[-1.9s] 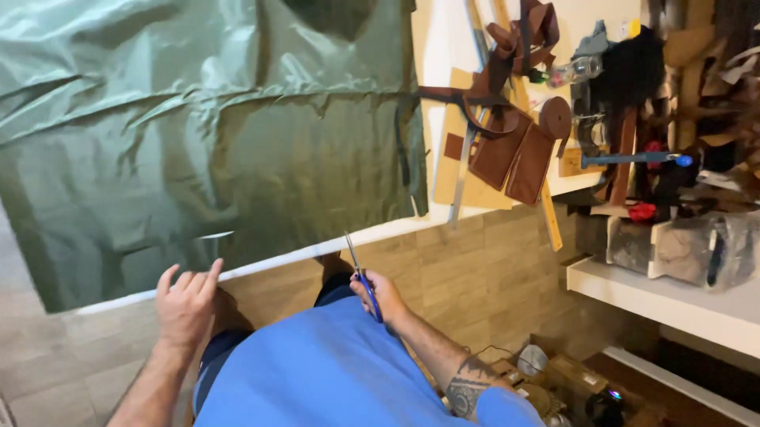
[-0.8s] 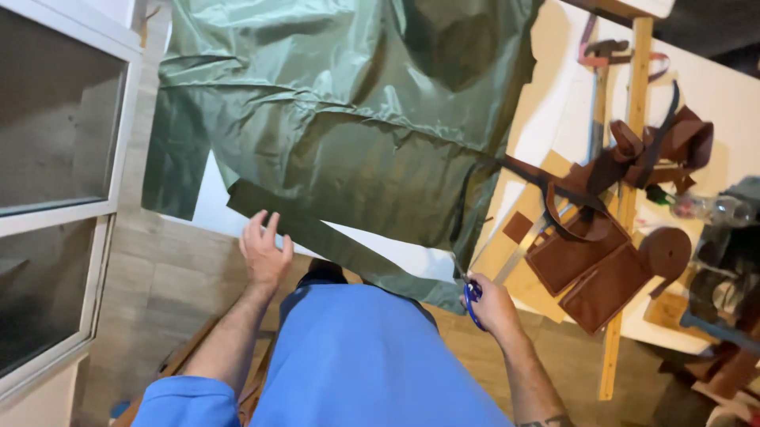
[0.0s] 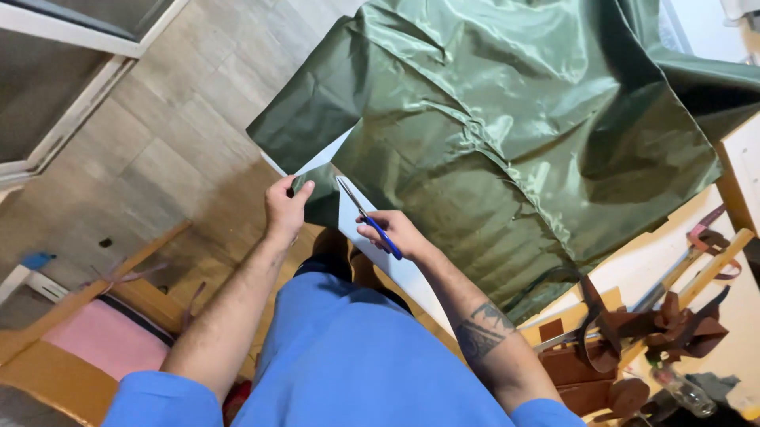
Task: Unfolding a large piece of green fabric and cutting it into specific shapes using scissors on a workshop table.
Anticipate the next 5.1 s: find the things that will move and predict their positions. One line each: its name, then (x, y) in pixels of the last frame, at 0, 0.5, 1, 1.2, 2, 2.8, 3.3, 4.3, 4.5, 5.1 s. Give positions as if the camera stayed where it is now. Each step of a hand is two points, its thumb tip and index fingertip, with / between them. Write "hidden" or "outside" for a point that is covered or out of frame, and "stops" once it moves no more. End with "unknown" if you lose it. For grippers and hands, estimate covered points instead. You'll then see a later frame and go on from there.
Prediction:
blue-handled scissors: (369, 221) (351, 193) (352, 195) (352, 194) outside (603, 383) (506, 395) (487, 367) (490, 373) (493, 363)
large green fabric sheet: (499, 142) (499, 142) (499, 142) (499, 142) (499, 142) (499, 142) (499, 142) (462, 191) (462, 192) (467, 200)
narrow green fabric strip: (318, 196) (311, 188) (308, 187) (308, 189) (622, 419) (684, 359) (664, 372) stops
left hand: (313, 184)/(309, 181) (311, 183)/(307, 184) (308, 180)/(305, 182) (306, 184)/(303, 184) (447, 322)/(445, 307) (472, 317)/(465, 302) (526, 306)/(541, 279) (478, 317)/(474, 320) (482, 317)/(474, 322) (490, 323)/(480, 330)
right hand: (360, 231)/(361, 230) (338, 200)/(345, 209) (339, 200)/(350, 211) (339, 199)/(348, 207) outside (619, 369)/(603, 372) (500, 385)/(492, 386) (483, 354)/(473, 367) (487, 361)/(473, 376) (491, 351)/(478, 370)

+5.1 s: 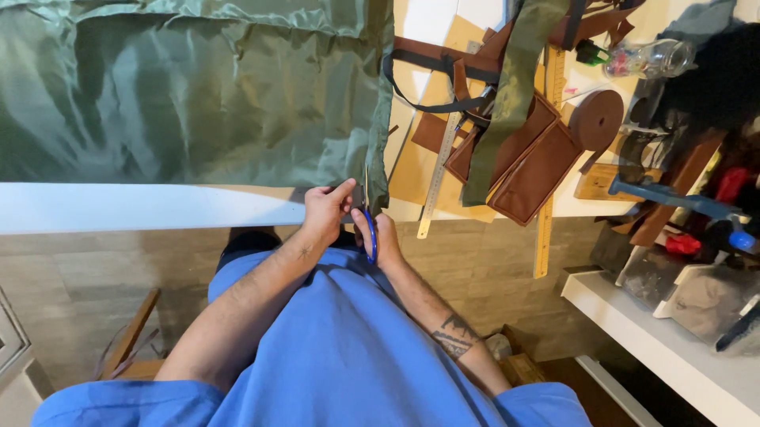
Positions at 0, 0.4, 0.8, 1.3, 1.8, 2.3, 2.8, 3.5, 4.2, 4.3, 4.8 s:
blue-handled scissors: (368, 219) (367, 220) (368, 209) (366, 195) (372, 194) (372, 221) (409, 173) (399, 142) (403, 139) (402, 137) (395, 142)
large green fabric sheet: (202, 77) (207, 80) (203, 82) (200, 83) (165, 64) (195, 76) (200, 74) (213, 79) (204, 74) stops
left hand: (354, 179)/(348, 195) (354, 180)/(350, 195) (353, 181)/(347, 198) (351, 183)/(343, 201) (355, 183)/(349, 197) (353, 184)/(346, 200) (355, 186)/(343, 207) (358, 190)/(347, 207) (351, 206)/(350, 182) (354, 213)/(357, 174) (347, 225)/(356, 181)
right hand: (354, 210)/(357, 237) (355, 212)/(359, 235) (355, 198)/(357, 221) (353, 186)/(354, 205) (360, 176)/(362, 192) (360, 214)/(365, 239) (396, 185)/(421, 193) (392, 158)/(411, 159) (398, 155)/(401, 148) (396, 156)/(400, 147) (389, 157)/(396, 149)

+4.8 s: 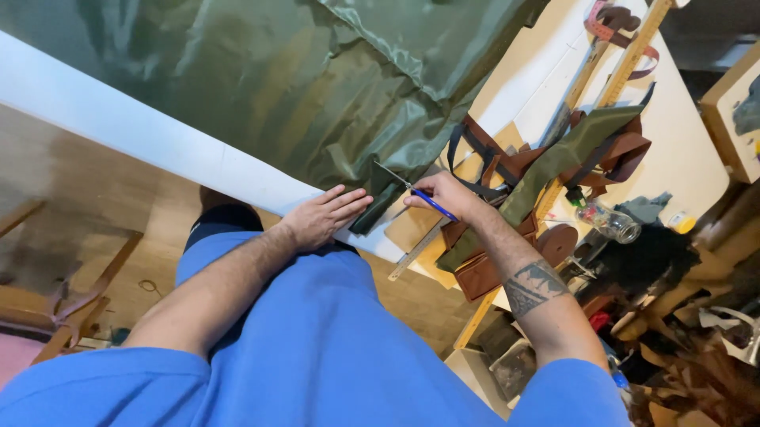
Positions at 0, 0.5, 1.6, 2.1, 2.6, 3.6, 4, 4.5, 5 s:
blue-handled scissors: (416, 191) (417, 188) (405, 187) (398, 185) (391, 179) (371, 168) (363, 161) (346, 149) (303, 120)
left hand: (331, 241)/(363, 207) (352, 236)/(378, 194) (351, 239)/(377, 196) (351, 239)/(377, 197) (351, 237)/(375, 197) (352, 238)/(374, 199) (352, 238)/(375, 197) (353, 236)/(377, 194) (351, 236)/(371, 192)
right hand: (405, 201)/(412, 197) (404, 200)/(412, 195) (393, 198)/(401, 193) (386, 191)/(395, 190) (377, 184)/(387, 185) (357, 174)/(369, 172) (353, 169)/(363, 170) (334, 156)/(341, 156) (290, 129)/(304, 131)

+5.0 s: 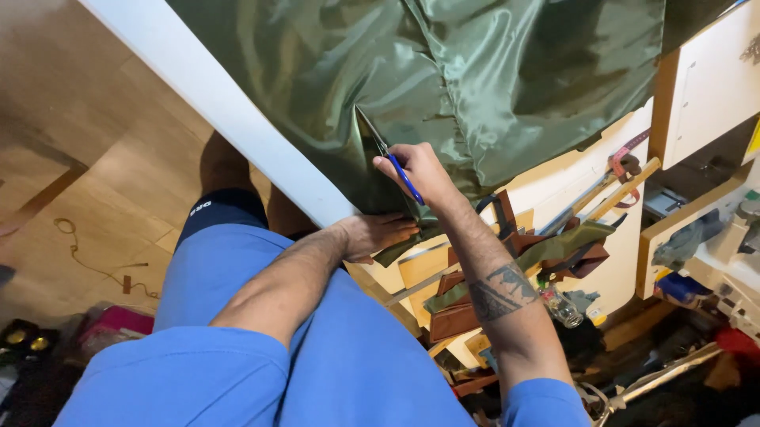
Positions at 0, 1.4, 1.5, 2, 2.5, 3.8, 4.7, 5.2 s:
blue-handled scissors: (392, 160) (373, 129) (374, 124) (363, 114) (349, 100) (311, 48) outside outside
left hand: (370, 265)/(409, 235) (384, 260)/(393, 240) (384, 219)/(380, 211) (321, 110)/(272, 15) (315, 106)/(256, 10) (293, 115)/(237, 18) (295, 110)/(248, 26) (291, 101)/(243, 21)
right hand: (379, 164)/(386, 168) (356, 132)/(365, 130) (358, 135)/(366, 131) (343, 121)/(374, 129) (334, 109)/(354, 123) (294, 49)/(313, 67) outside outside

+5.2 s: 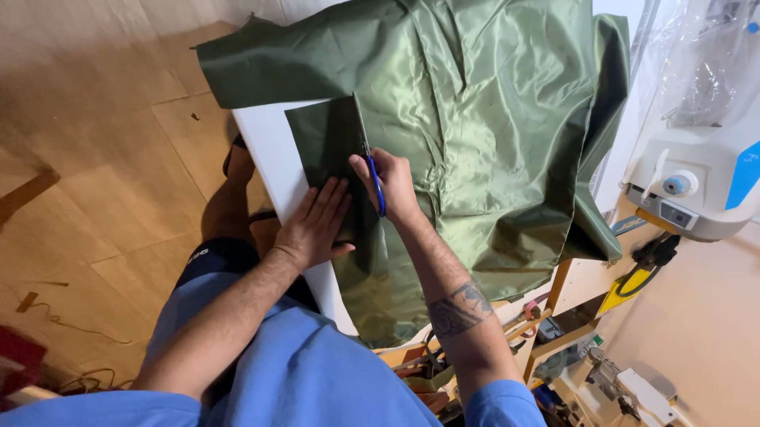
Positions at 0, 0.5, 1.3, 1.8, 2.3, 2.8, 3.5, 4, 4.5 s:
blue-handled scissors: (370, 166) (388, 280) (357, 370) (371, 359) (374, 360) (374, 360) (374, 360) hidden hidden
narrow green fabric strip: (418, 387) (418, 387) (418, 387) (418, 387) outside (462, 411) (374, 424) outside outside
wide green fabric strip: (344, 208) (344, 208) (344, 208) (376, 228) (409, 250) (416, 266) (416, 266) (416, 266) hidden
brown leather piece with black strap: hidden (449, 347) (449, 347) (449, 347) (449, 347) (449, 347) (465, 375) (362, 368) (83, 349)
right hand: (355, 157)/(366, 173) (374, 278)/(384, 272) (347, 374)/(367, 372) (369, 361)/(369, 364) (442, 394)/(454, 401) (460, 425)/(465, 421) (462, 396)/(464, 391) unknown

